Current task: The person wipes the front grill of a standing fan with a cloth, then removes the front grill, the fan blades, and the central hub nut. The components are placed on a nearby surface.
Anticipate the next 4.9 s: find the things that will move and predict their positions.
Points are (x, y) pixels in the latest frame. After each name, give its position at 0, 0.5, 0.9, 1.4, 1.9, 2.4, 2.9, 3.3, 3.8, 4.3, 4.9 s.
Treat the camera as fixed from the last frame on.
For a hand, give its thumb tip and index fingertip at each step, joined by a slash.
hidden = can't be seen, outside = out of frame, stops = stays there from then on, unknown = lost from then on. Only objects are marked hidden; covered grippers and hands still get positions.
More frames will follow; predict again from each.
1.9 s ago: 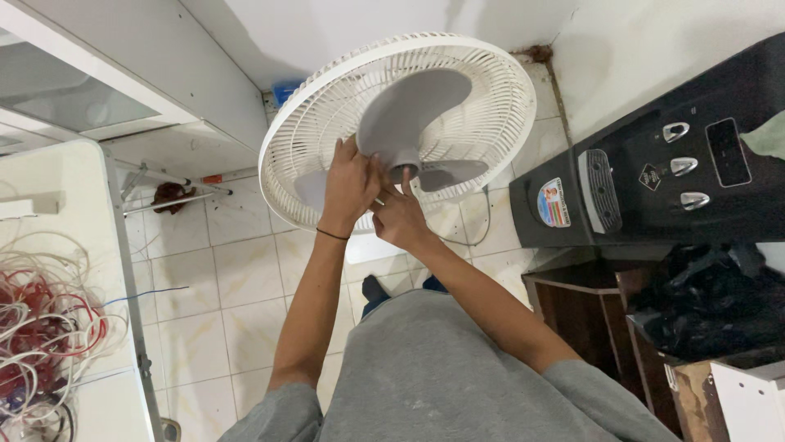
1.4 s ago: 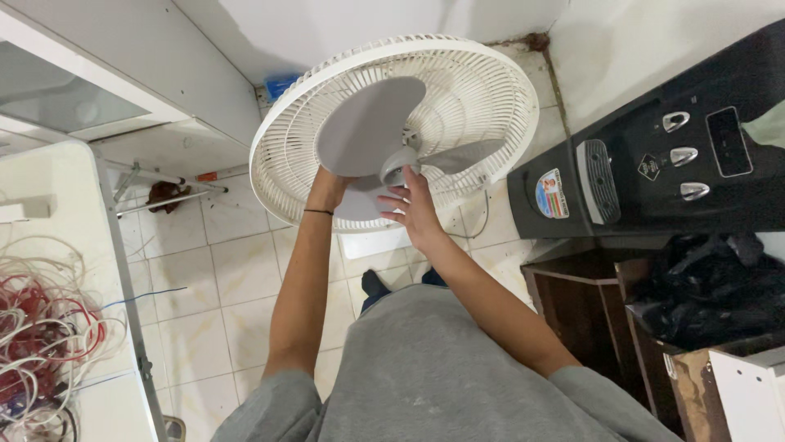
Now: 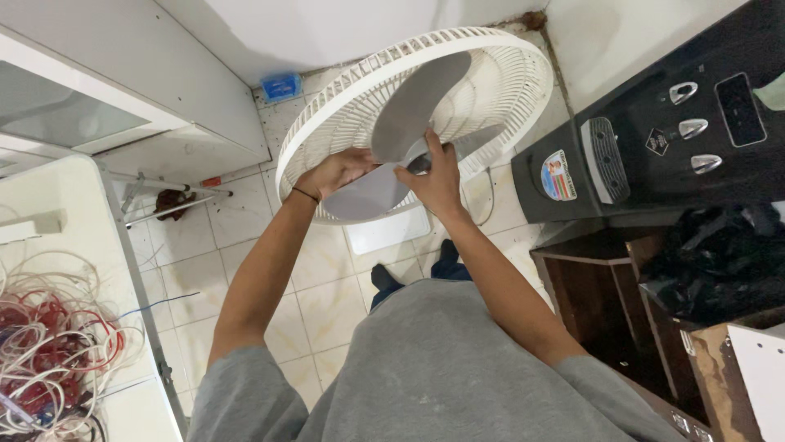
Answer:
grey three-blade fan propeller: (412, 156) (411, 159) (415, 161) (409, 161) (407, 161) (405, 157) (408, 155) (399, 158) (394, 175) (409, 173) (418, 186)
white standing fan with rear grill: (413, 125) (412, 130) (416, 134) (412, 129) (412, 130) (400, 128) (404, 128) (398, 131) (403, 146) (394, 145) (391, 142)
left hand: (368, 153)/(389, 156) (363, 131)/(383, 122) (371, 148)/(391, 139) (379, 180)/(389, 174) (364, 138)/(379, 133) (364, 148)/(380, 143) (356, 188)/(369, 184) (253, 145)/(266, 147) (381, 94)/(364, 85) (375, 82)/(357, 75) (374, 82)/(359, 78)
right hand: (399, 174)/(428, 129) (404, 191)/(420, 143) (407, 170)/(431, 151) (396, 182)/(421, 139) (404, 187)/(405, 148) (395, 165)/(427, 146) (390, 163)/(423, 143) (380, 169)/(419, 146) (380, 170)/(416, 148) (388, 179)/(420, 156) (395, 187)/(430, 167)

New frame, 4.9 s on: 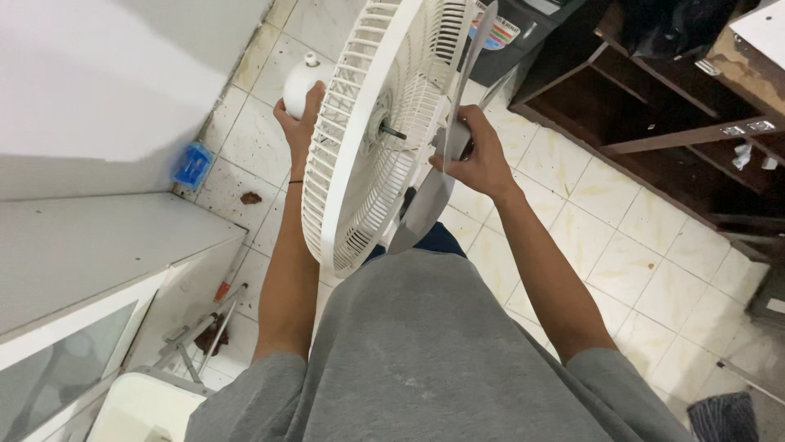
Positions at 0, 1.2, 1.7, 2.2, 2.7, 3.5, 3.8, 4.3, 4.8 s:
grey three-blade fan propeller: (453, 142) (480, 192) (597, 225) (728, 249) outside outside outside outside outside
white standing fan with rear grill: (378, 126) (363, 101) stops
left hand: (317, 87)/(290, 96) (471, 223)/(462, 214) (562, 212)/(560, 208) (726, 230)/(713, 229) outside outside outside outside outside
right hand: (432, 162)/(448, 117) (511, 170)/(490, 181) (625, 241)/(616, 242) (751, 281)/(741, 262) outside outside outside outside outside

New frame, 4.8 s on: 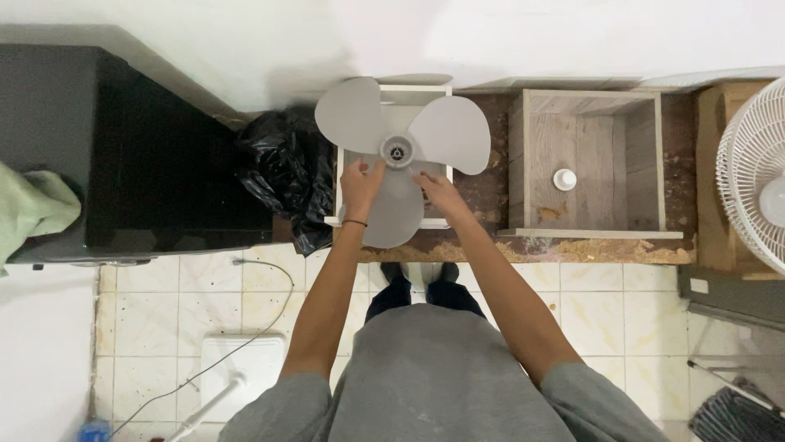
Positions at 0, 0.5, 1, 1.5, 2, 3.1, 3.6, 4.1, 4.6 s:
left hand: (383, 162)/(362, 160) (396, 219)/(375, 205) (333, 356)/(315, 350) outside outside outside outside outside outside
right hand: (415, 177)/(419, 174) (441, 191)/(437, 184) (333, 338)/(328, 337) outside outside outside outside outside outside

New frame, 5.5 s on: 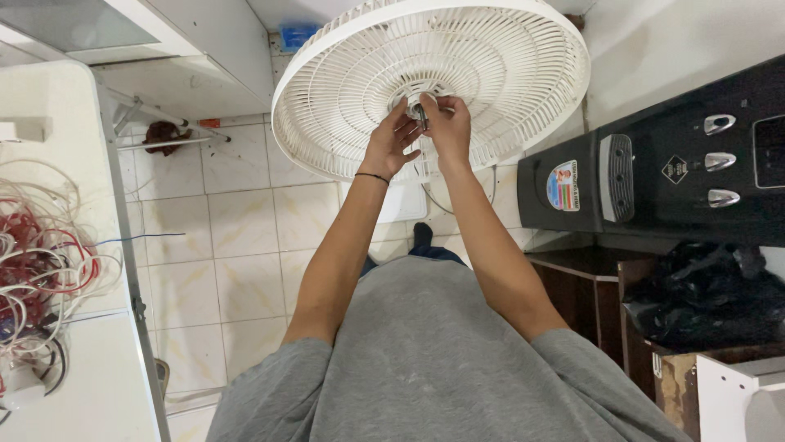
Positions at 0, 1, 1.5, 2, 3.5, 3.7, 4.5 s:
right hand: (425, 95)/(433, 102) (410, 112)/(433, 101) (412, 116)/(431, 98) (426, 101)/(430, 113) (422, 108)/(435, 98) (424, 109)/(435, 103) (410, 109)/(430, 103)

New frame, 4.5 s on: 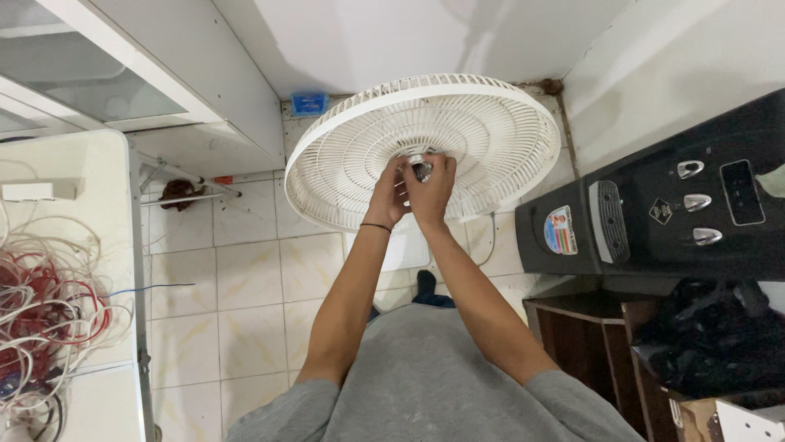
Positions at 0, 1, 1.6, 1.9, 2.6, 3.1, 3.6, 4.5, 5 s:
white plastic ring nut: (420, 166) (417, 166) (417, 169) (424, 176) (417, 204) (412, 231) (541, 324) outside outside
left hand: (401, 159)/(413, 169) (399, 163)/(421, 173) (403, 165)/(416, 173) (409, 175)/(423, 187) (410, 208)/(411, 195) (409, 249)/(407, 217) (531, 336)/(541, 309) outside outside
right hand: (408, 166)/(425, 160) (420, 169)/(428, 162) (421, 173)/(426, 166) (427, 180)/(431, 172) (426, 209)/(426, 193) (425, 242)/(428, 222) (553, 340)/(559, 317) outside outside

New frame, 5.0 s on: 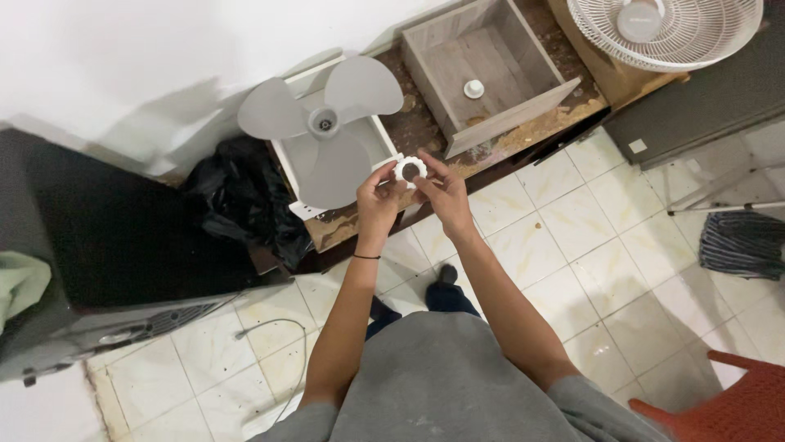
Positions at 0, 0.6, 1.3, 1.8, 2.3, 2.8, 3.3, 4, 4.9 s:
white plastic ring nut: (410, 172) (473, 106) (463, 115) (466, 111) (466, 111) hidden hidden hidden hidden
left hand: (405, 183)/(399, 163) (469, 111)/(462, 101) (461, 123)/(457, 116) (420, 155)/(419, 148) (365, 358)/(361, 352) outside outside outside outside
right hand: (417, 181)/(418, 157) (480, 100)/(479, 98) (465, 112)/(462, 99) (413, 128)/(410, 128) (361, 371)/(357, 371) outside outside outside outside

